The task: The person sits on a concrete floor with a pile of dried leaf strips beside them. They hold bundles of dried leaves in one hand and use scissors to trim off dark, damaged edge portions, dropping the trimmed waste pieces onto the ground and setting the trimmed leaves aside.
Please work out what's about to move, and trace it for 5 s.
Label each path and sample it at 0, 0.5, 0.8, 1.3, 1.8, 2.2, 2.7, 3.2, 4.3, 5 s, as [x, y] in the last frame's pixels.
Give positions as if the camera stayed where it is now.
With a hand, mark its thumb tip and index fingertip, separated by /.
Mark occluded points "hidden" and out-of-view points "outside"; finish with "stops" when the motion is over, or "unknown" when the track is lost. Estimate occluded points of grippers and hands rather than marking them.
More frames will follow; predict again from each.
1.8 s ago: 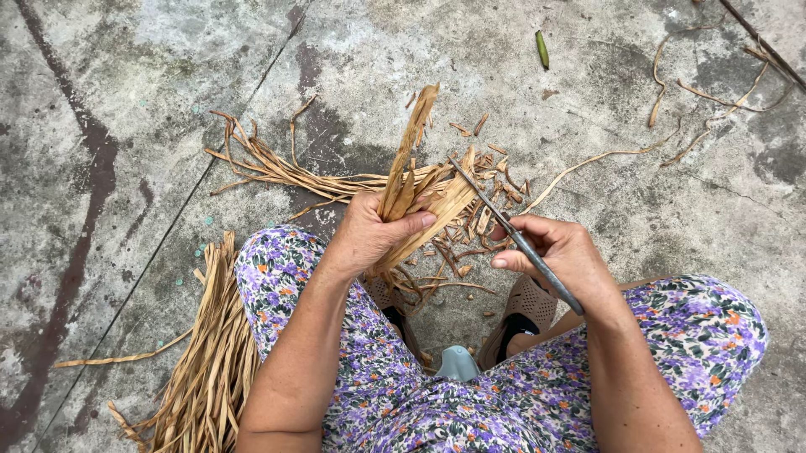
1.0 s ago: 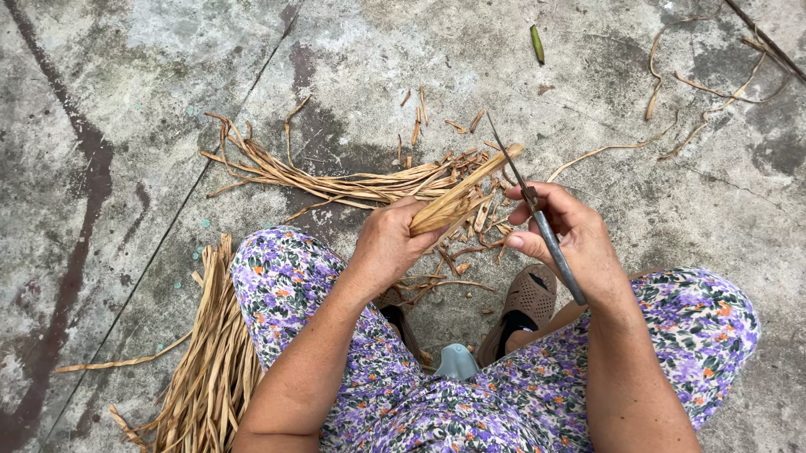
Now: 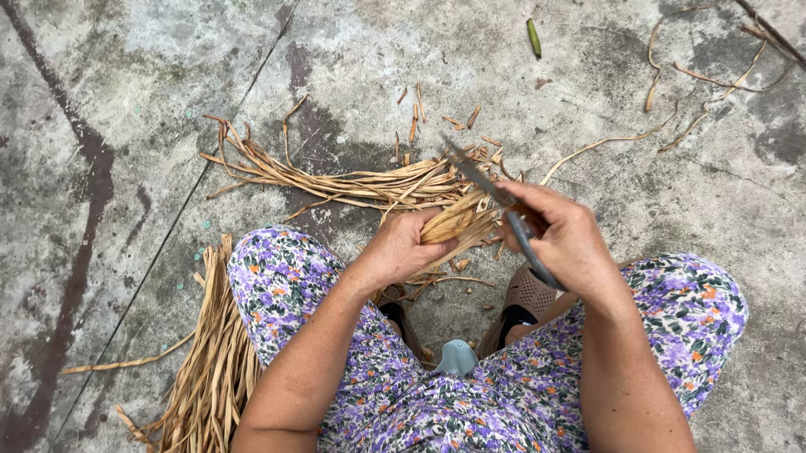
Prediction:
large metal scissors: [509, 211] [563, 170] [462, 240] [578, 172] [442, 273] [403, 287] [501, 213] [493, 207] [501, 249] [474, 228]
bundle of dried leaf strips: [443, 226] [419, 213] [422, 186] [564, 177] [405, 204] [392, 201] [373, 223] [384, 232] [376, 244] [378, 257]
left hand: [456, 244]/[454, 229] [435, 192]/[436, 174] [431, 164]/[426, 140] [460, 195]/[499, 217] [376, 94]/[397, 89] [369, 76]/[394, 79] [395, 121]/[413, 133] [436, 165]/[427, 189] [414, 153]/[418, 179] [428, 175]/[437, 176]
right hand: [500, 228]/[500, 179] [510, 202]/[529, 158] [424, 246]/[441, 194] [502, 194]/[535, 163] [429, 281]/[423, 255] [432, 307]/[413, 278] [477, 248]/[496, 195] [473, 246]/[488, 197] [469, 261]/[481, 208] [456, 260]/[477, 211]

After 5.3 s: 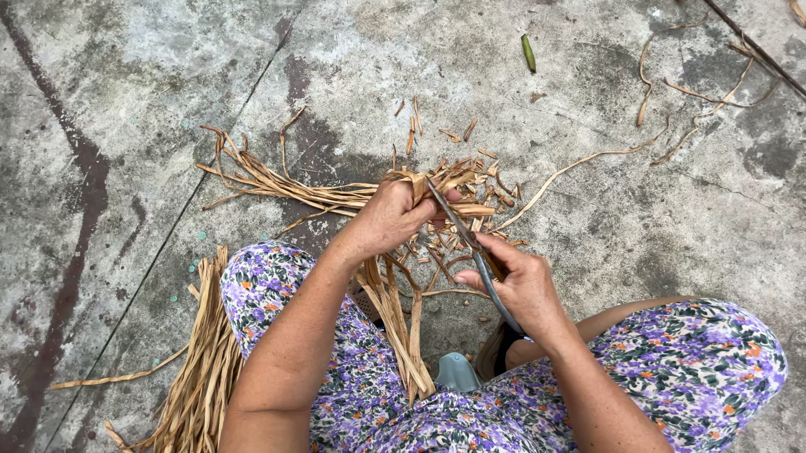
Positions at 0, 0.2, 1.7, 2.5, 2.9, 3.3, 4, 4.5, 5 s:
large metal scissors: [476, 249] [514, 250] [458, 250] [449, 272] [436, 279] [498, 238] [458, 270] [467, 299] [479, 249]
bundle of dried leaf strips: [380, 277] [380, 274] [374, 263] [368, 268] [400, 309] [405, 315] [400, 312] [389, 302] [418, 316]
left hand: [440, 200]/[455, 197] [435, 187]/[446, 178] [375, 172]/[400, 186] [297, 231]/[330, 238] [356, 281]/[388, 295] [404, 307]/[428, 321] [392, 294]/[422, 308] [374, 276]/[403, 295] [438, 320]/[451, 345]
right hand: [459, 277]/[476, 234] [483, 256]/[492, 230] [477, 249]/[430, 251] [450, 282]/[423, 277] [438, 299]/[408, 288] [483, 269]/[470, 233] [453, 296]/[433, 271] [477, 325]/[443, 306] [494, 283]/[450, 258]

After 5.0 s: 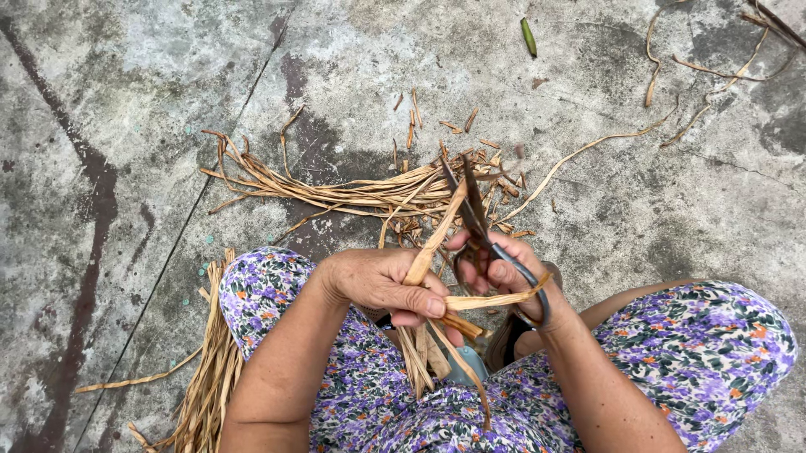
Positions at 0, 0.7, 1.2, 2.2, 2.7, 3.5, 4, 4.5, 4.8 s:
large metal scissors: [481, 239] [553, 193] [569, 173] [705, 223] [710, 255] [703, 220] [621, 172] [588, 161] [581, 156]
bundle of dried leaf strips: [422, 308] [371, 265] [119, 229] hidden hidden hidden hidden hidden hidden
bundle of dried leaf strips: hidden hidden hidden hidden [348, 220] [344, 220] [343, 196] [311, 156] [193, 99]
left hand: [441, 312]/[456, 336] [394, 182]/[405, 166] outside [191, 335]/[197, 346] [374, 221]/[376, 188] [383, 222]/[374, 209] [380, 194]/[377, 183] [339, 154]/[340, 147] [169, 57]/[154, 43]
right hand: [497, 272]/[453, 249] [557, 203]/[522, 195] [581, 183]/[546, 179] [762, 182]/[722, 187] [766, 235]/[709, 231] [706, 231]/[664, 223] [605, 188]/[584, 170] [566, 170]/[556, 159] [555, 165]/[545, 156]

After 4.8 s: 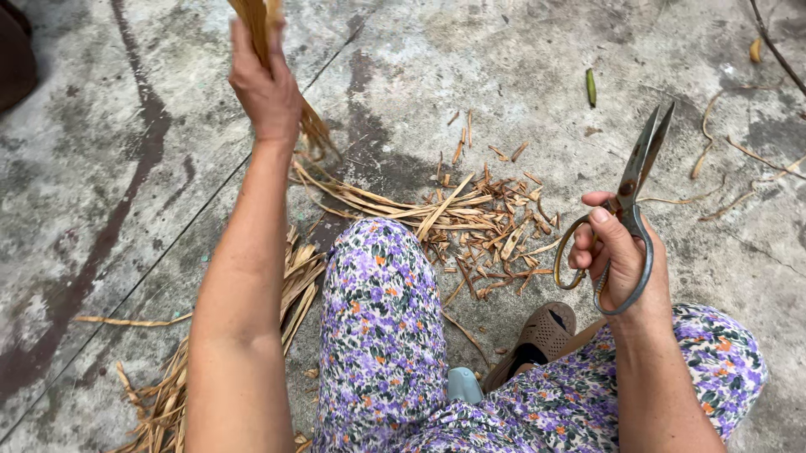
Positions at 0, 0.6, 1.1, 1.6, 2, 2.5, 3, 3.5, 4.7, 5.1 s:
large metal scissors: [623, 208] [614, 195] [631, 196] [573, 218] [561, 234] [587, 228] [552, 241] [551, 246] [573, 241] [574, 252]
bundle of dried leaf strips: [280, 76] [466, 163] [506, 227] [488, 200] [471, 194] [472, 200] [468, 208] [465, 213] [464, 216] [463, 233]
left hand: [273, 36]/[263, 21] [497, 143]/[513, 136] [528, 226]/[545, 215] [517, 210]/[518, 201] [498, 210]/[499, 197] [497, 208]/[505, 203] [482, 197]/[488, 233] [484, 213]/[479, 248] [478, 226]/[463, 256] [471, 251]/[447, 269]
right hand: [598, 210]/[589, 201] [573, 207]/[585, 176] [564, 212]/[594, 181] [529, 239]/[551, 199] [526, 259]/[541, 219] [545, 247]/[562, 221] [518, 264]/[539, 224] [523, 274]/[536, 233] [540, 259]/[550, 225] [547, 276]/[552, 237]

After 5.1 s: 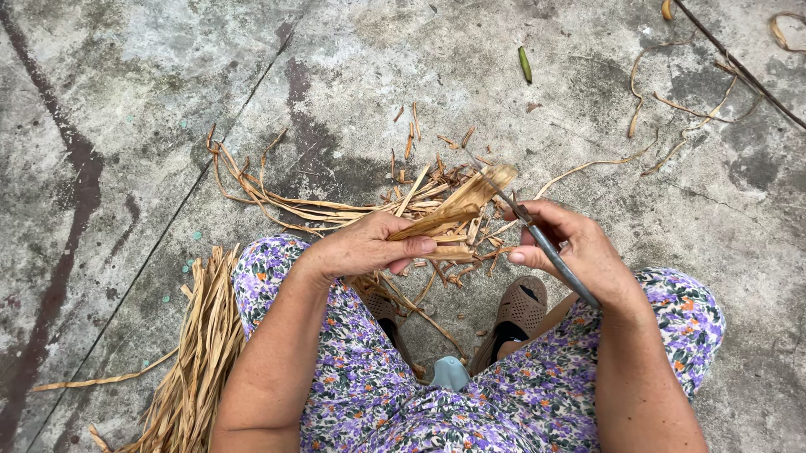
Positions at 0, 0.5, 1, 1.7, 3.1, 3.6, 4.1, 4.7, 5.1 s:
large metal scissors: [531, 229] [535, 223] [537, 208] [519, 211] [536, 216] [504, 236] [503, 232] [520, 228] [512, 227]
bundle of dried leaf strips: [422, 229] [420, 228] [438, 234] [449, 240] [423, 220] stops
left hand: [432, 246]/[413, 267] [427, 239]/[404, 266] [465, 237]/[462, 255] [477, 248]/[485, 253] [433, 216]/[433, 243] [430, 217]/[439, 242] [424, 206]/[435, 224] [428, 207]/[435, 216] [438, 218]/[435, 190]
right hand: [509, 258]/[509, 217] [515, 249]/[518, 227] [491, 230]/[510, 196] [484, 222]/[506, 186] [502, 243]/[510, 214] [482, 265]/[492, 228] [479, 266]/[495, 223] [492, 257]/[501, 231] [484, 262]/[499, 205]

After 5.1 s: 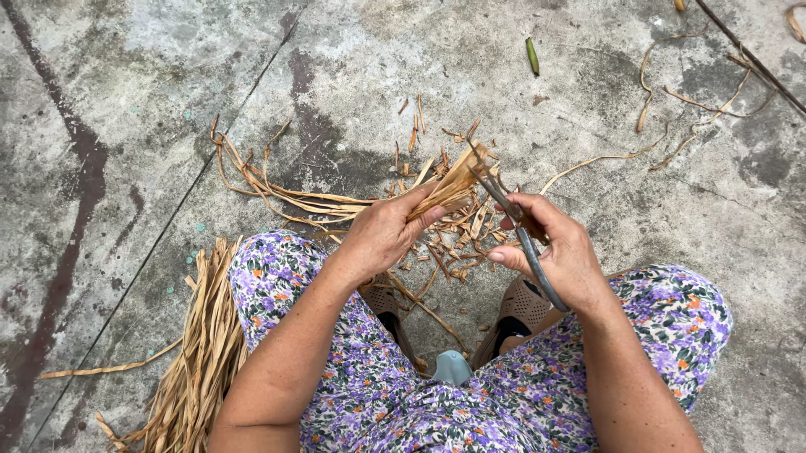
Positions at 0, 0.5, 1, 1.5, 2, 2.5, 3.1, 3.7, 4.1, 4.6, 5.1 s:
large metal scissors: [516, 221] [520, 223] [520, 222] [542, 208] [567, 177] [544, 184] [542, 197] [519, 188] [636, 169] [502, 272] [440, 302]
bundle of dried leaf strips: [422, 209] [424, 202] [429, 225] [428, 228] [448, 227] [448, 231] [439, 239] [471, 218] [507, 198] [423, 198] [371, 169]
left hand: [442, 212]/[439, 183] [439, 209]/[432, 176] [446, 255]/[453, 225] [450, 259]/[457, 219] [466, 241]/[466, 211] [478, 225]/[488, 206] [473, 238]/[475, 232] [483, 245]/[474, 158] [479, 209]/[481, 191] [413, 128]/[426, 132] [345, 65]/[370, 69]
right hand: [487, 257]/[504, 200] [495, 254]/[506, 227] [499, 248]/[506, 215] [504, 228]/[514, 196] [515, 204]/[533, 170] [500, 209]/[515, 172] [515, 228]/[515, 185] [466, 225]/[492, 183] [563, 175]/[601, 152] [465, 278]/[469, 253] [434, 324]/[425, 292]

